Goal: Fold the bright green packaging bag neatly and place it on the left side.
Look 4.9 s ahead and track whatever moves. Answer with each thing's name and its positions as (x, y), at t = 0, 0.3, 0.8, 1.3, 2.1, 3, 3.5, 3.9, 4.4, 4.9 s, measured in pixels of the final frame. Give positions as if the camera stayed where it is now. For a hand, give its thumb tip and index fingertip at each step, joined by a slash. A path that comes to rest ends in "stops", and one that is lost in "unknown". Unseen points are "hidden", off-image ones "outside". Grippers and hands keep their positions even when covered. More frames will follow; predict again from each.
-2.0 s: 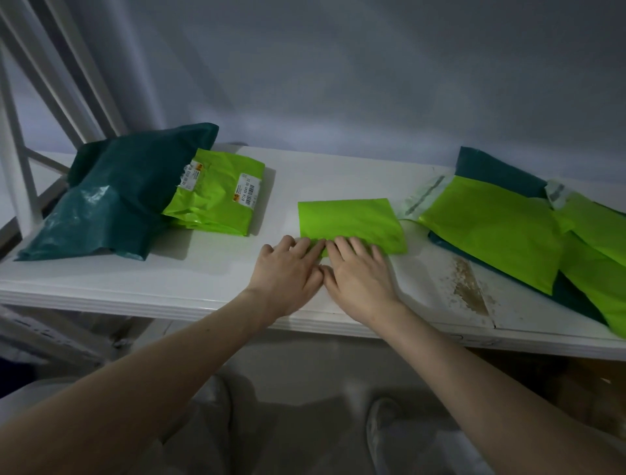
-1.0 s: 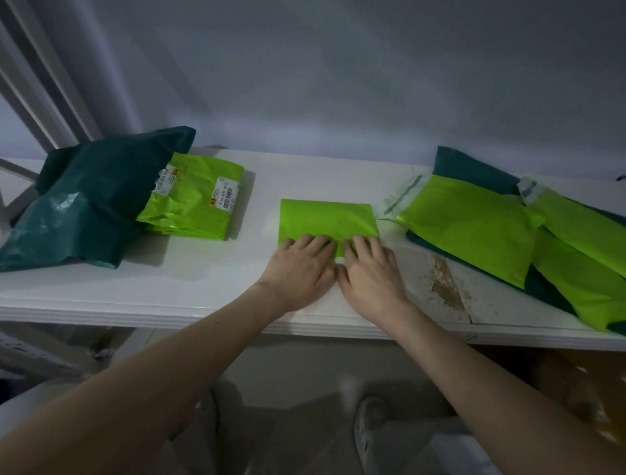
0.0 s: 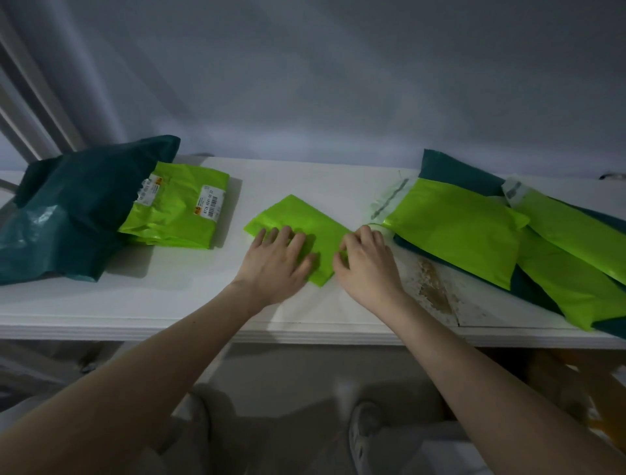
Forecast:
bright green packaging bag: (302, 238) (297, 243) (293, 234) (248, 191) (193, 198) (192, 200) (172, 198) stops
bright green packaging bag: (452, 226) (452, 226) (452, 226) (452, 226) (452, 226) (452, 226) (452, 226) (452, 226) (452, 226) (439, 227)
left hand: (314, 257)/(300, 242) (288, 259)/(287, 229) (263, 234)/(259, 214) (198, 185)/(211, 167) (162, 193)/(159, 168) (180, 195)/(170, 174) (224, 175)/(218, 150) (305, 172)/(297, 144) (391, 217)/(388, 194) (398, 223)/(396, 214)
right hand: (337, 252)/(347, 250) (325, 252)/(336, 235) (314, 240)/(325, 217) (265, 196)/(270, 177) (185, 204)/(207, 188) (197, 206)/(203, 172) (254, 180)/(257, 151) (342, 170)/(346, 143) (438, 205)/(450, 179) (435, 230)/(445, 205)

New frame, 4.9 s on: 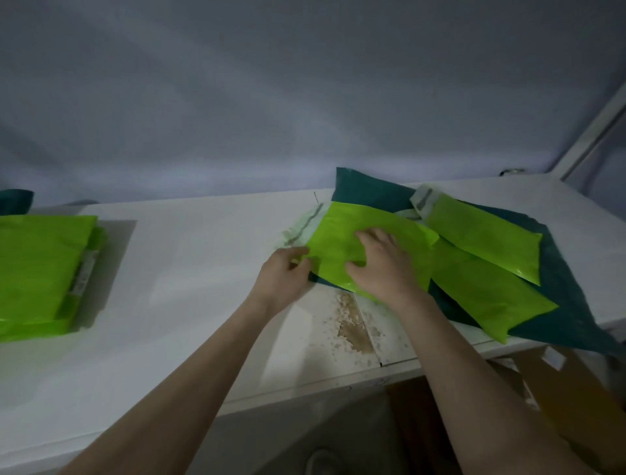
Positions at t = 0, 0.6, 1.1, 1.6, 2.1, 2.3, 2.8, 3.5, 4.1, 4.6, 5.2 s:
bright green packaging bag: (360, 247) (288, 262) (237, 267) (204, 288) (207, 295) (210, 300) (210, 303) (202, 288) (203, 283) (213, 284) (206, 283)
left hand: (307, 258)/(307, 245) (256, 200)/(245, 172) (160, 205)/(150, 181) (129, 221)/(123, 193) (140, 228)/(134, 195) (165, 267)/(162, 226) (173, 272)/(159, 241) (189, 318)/(200, 282) (217, 309)/(214, 268) (231, 314)/(228, 276) (220, 323)/(221, 274)
right hand: (348, 258)/(356, 228) (313, 224)/(331, 201) (293, 206)/(290, 218) (258, 203)/(251, 220) (261, 219)/(260, 223) (261, 217)/(255, 218) (238, 290)/(263, 253) (201, 305)/(210, 276) (242, 298)/(248, 284) (263, 317)/(270, 298) (257, 323)/(256, 301)

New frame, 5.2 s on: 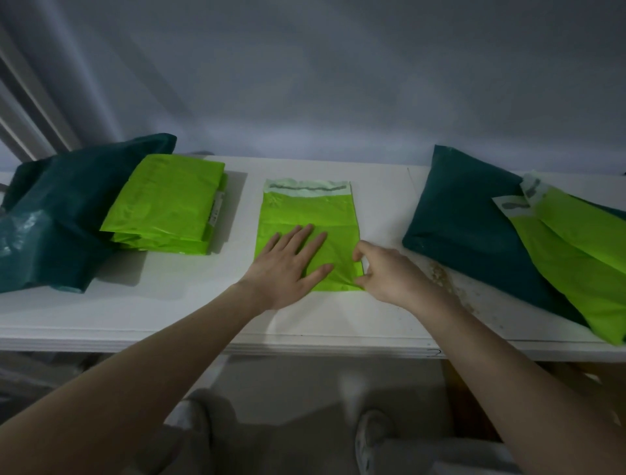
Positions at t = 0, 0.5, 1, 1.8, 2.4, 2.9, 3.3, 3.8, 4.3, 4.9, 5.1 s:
bright green packaging bag: (308, 235) (310, 238) (312, 242) (312, 250) (316, 258) (319, 244) (327, 247) (325, 261) (328, 264) stops
left hand: (329, 268)/(324, 229) (334, 287)/(325, 231) (322, 246)/(311, 221) (277, 232)/(284, 218) (272, 230)/(270, 217) (271, 221)/(271, 216) (273, 224)/(278, 225) (285, 224)/(283, 219) (293, 237)/(286, 221) (303, 258)/(283, 227) (303, 262)/(283, 228)
right hand: (353, 277)/(353, 258) (348, 291)/(351, 257) (336, 242)/(337, 224) (319, 254)/(324, 226) (365, 249)/(371, 223) (366, 240)/(363, 243) (373, 234)/(370, 227) (378, 216)/(371, 234) (360, 261)/(366, 236) (362, 265)/(361, 235) (360, 268)/(362, 236)

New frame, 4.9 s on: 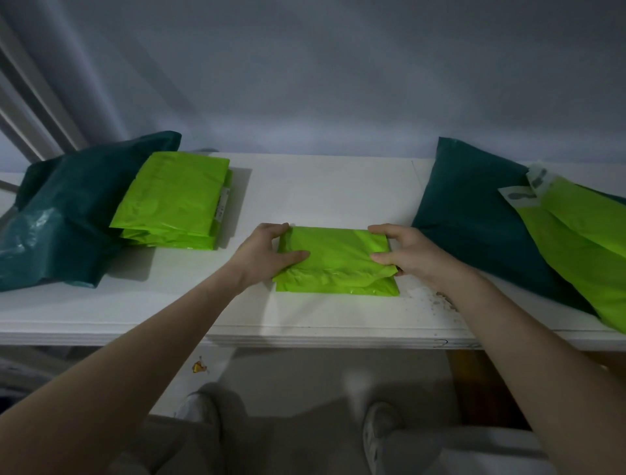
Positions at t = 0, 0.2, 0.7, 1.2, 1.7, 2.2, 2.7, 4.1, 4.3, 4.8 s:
bright green packaging bag: (335, 260) (336, 260) (343, 257) (338, 254) (336, 250) (330, 232) (328, 232) (331, 229) (334, 224) (336, 232)
left hand: (308, 251)/(289, 221) (309, 256)/(288, 222) (315, 255)/(291, 228) (318, 257)/(290, 216) (319, 261)/(312, 229) (297, 231)/(294, 206) (292, 273)/(290, 263) (344, 273)/(336, 255) (353, 265)/(346, 239) (342, 254)/(325, 248)
right hand: (367, 257)/(366, 228) (366, 260)/(367, 229) (373, 250)/(375, 222) (375, 237)/(375, 225) (324, 252)/(326, 222) (314, 234)/(321, 208) (305, 271)/(308, 259) (353, 264)/(360, 240) (359, 260)/(363, 236) (374, 245)/(375, 228)

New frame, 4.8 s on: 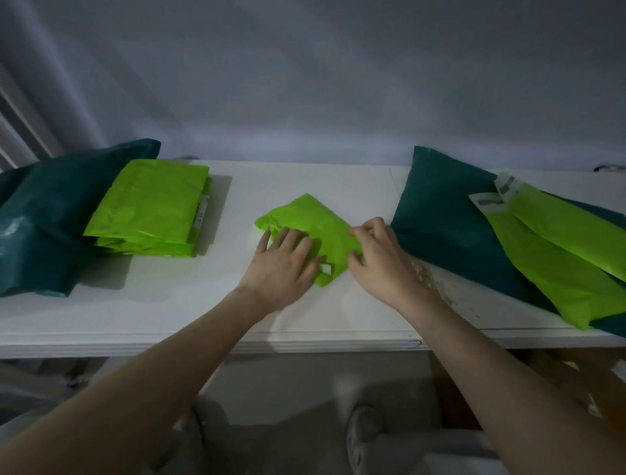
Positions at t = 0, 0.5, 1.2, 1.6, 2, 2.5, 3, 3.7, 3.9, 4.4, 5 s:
bright green packaging bag: (313, 238) (307, 248) (263, 195) (211, 182) (188, 197) (193, 207) (182, 207) (151, 197) stops
bright green packaging bag: (547, 263) (547, 263) (547, 263) (547, 263) (547, 263) (547, 263) (547, 263) (547, 263) (547, 263) (547, 263) (595, 256)
left hand: (318, 259)/(304, 253) (272, 252)/(262, 227) (219, 198)/(214, 170) (159, 177)/(144, 156) (123, 194)/(113, 173) (137, 203)/(144, 190) (151, 188)/(148, 160) (305, 164)/(295, 123) (379, 169)/(370, 130) (510, 228)/(494, 198) (521, 259)/(517, 245)
right hand: (350, 250)/(352, 234) (316, 251)/(334, 231) (256, 205)/(272, 179) (188, 185)/(208, 162) (150, 200)/(171, 177) (156, 213)/(168, 184) (179, 192)/(191, 160) (346, 157)/(355, 126) (433, 151)/(446, 116) (548, 236)/(571, 203) (542, 272)/(540, 257)

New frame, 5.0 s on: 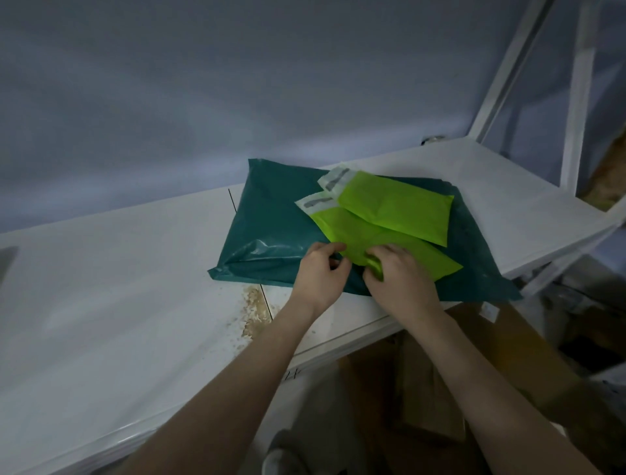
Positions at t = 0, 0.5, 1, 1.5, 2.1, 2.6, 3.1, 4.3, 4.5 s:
bright green packaging bag: (377, 245) (295, 249) (147, 304) (39, 329) (49, 358) (46, 361) (49, 354) (57, 350) (77, 342)
left hand: (346, 256)/(345, 240) (293, 219)/(291, 217) (119, 249)/(123, 209) (10, 295)/outside outside/(32, 331) outside/(44, 349) (32, 367)/(74, 324) (10, 331)/(9, 303) (8, 325)/(5, 306)
right hand: (366, 263)/(365, 247) (305, 234)/(300, 237) (204, 256)/(221, 224) (127, 265)/(136, 232) (105, 316)/(130, 293) (80, 366)/(105, 319) (74, 363)/(94, 325) (130, 312)/(130, 285) (153, 298)/(165, 266)

